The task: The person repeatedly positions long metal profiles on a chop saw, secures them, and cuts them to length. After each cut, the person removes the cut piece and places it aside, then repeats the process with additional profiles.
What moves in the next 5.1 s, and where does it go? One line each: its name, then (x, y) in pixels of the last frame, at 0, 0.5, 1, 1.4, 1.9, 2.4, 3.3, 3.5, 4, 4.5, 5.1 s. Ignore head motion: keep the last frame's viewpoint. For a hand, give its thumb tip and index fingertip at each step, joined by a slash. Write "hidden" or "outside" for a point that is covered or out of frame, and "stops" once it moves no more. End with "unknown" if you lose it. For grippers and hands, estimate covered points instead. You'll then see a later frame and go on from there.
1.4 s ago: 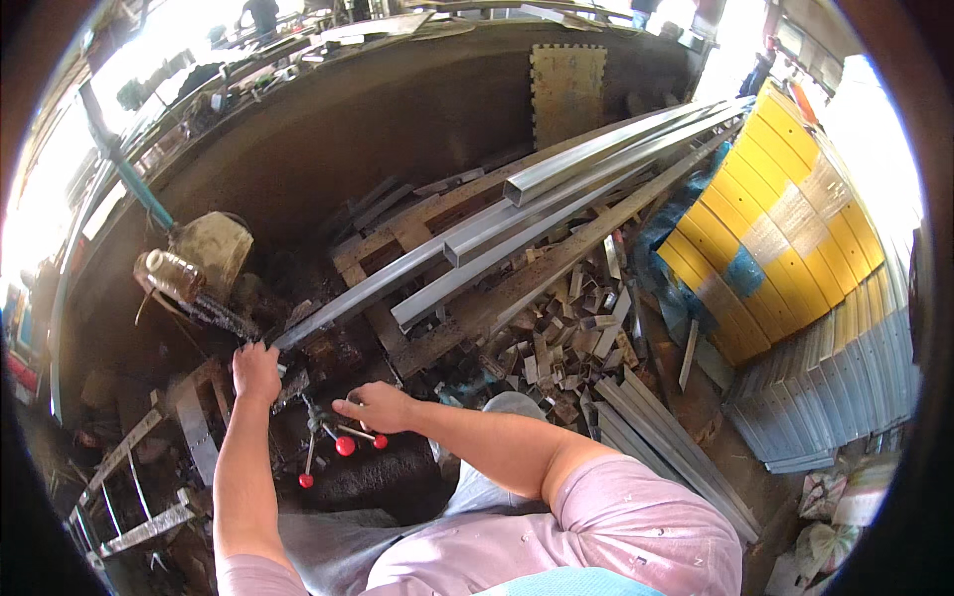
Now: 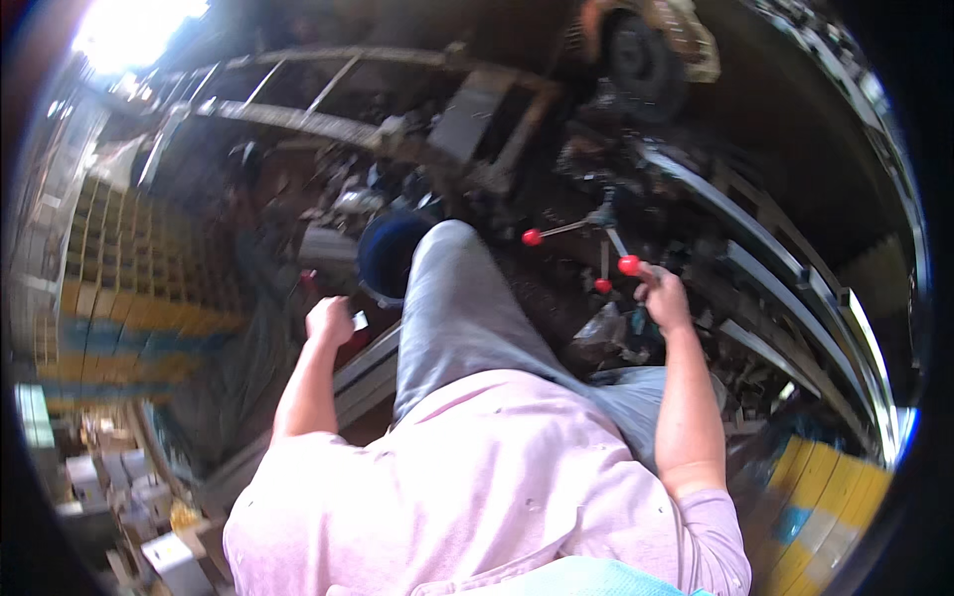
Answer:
long square steel tube: (745, 223) (745, 223) (745, 223) (745, 223) (745, 223) (745, 223) (745, 223) (738, 197) (750, 203) (740, 191) (699, 201)
three-spoke vise handle with red knobs: (601, 231) (580, 198) (570, 197) (561, 194) (554, 208) (563, 210) (589, 192) stops
left hand: (341, 313)/(343, 306) (312, 244)/(309, 238) (460, 184)/(453, 160) (524, 227)/(506, 202) (516, 233)/(499, 218) (579, 274)/(570, 272) (534, 248)/(537, 219) (615, 197)/(617, 165) (634, 128)/(656, 112) (443, 68)/(468, 42) (455, 107)/(463, 71)
right hand: (636, 261)/(630, 272) (606, 239)/(613, 262) (585, 244)/(600, 260) (566, 247)/(596, 246) (550, 245)/(558, 254) (588, 219)/(610, 244) (718, 157)/(707, 167) (716, 156)/(707, 170) (686, 135)/(660, 148) (756, 177)/(735, 167) (710, 174)/(691, 180)

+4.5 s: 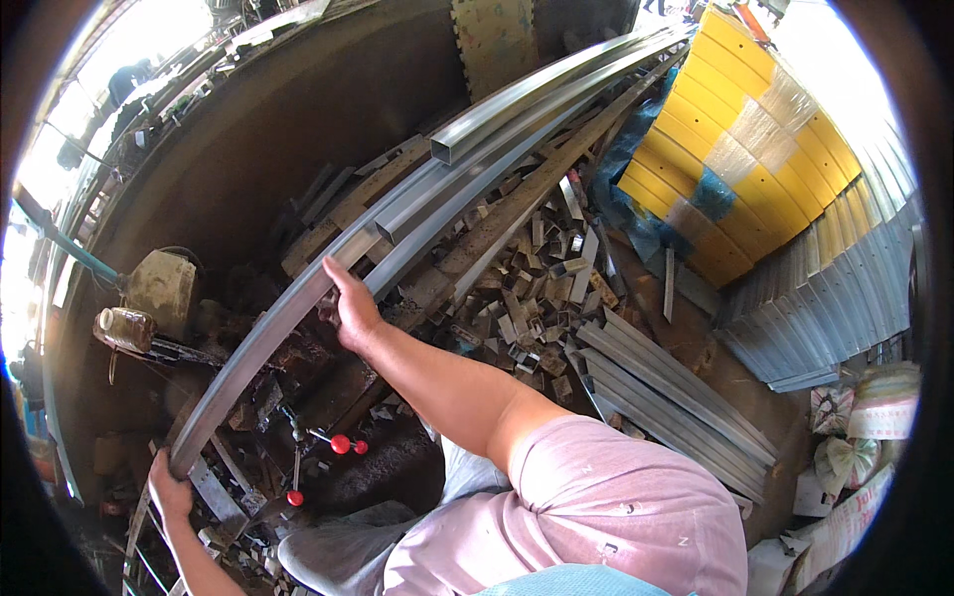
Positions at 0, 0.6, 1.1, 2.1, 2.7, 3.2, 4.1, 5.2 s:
long square steel tube: (350, 246) (333, 305) (292, 317) (274, 325) (279, 319) (285, 325) (249, 376) (205, 439)
three-spoke vise handle with red knobs: (306, 443) (306, 443) (306, 443) (306, 443) (306, 443) (306, 443) (294, 450) (294, 464)
left hand: (182, 478)/(163, 449) (215, 484)/(187, 464) (204, 459)/(188, 433) (198, 442)/(186, 425) (184, 444)/(176, 435) (194, 446)/(186, 437) (182, 476)/(176, 468) (189, 477)/(175, 467)
right hand: (329, 257)/(316, 272) (316, 305)/(319, 318) (294, 312)/(308, 341) (297, 315)/(315, 339) (310, 371)/(340, 370) (316, 415)/(350, 409) (326, 511)/(306, 463) (320, 493)/(305, 449)

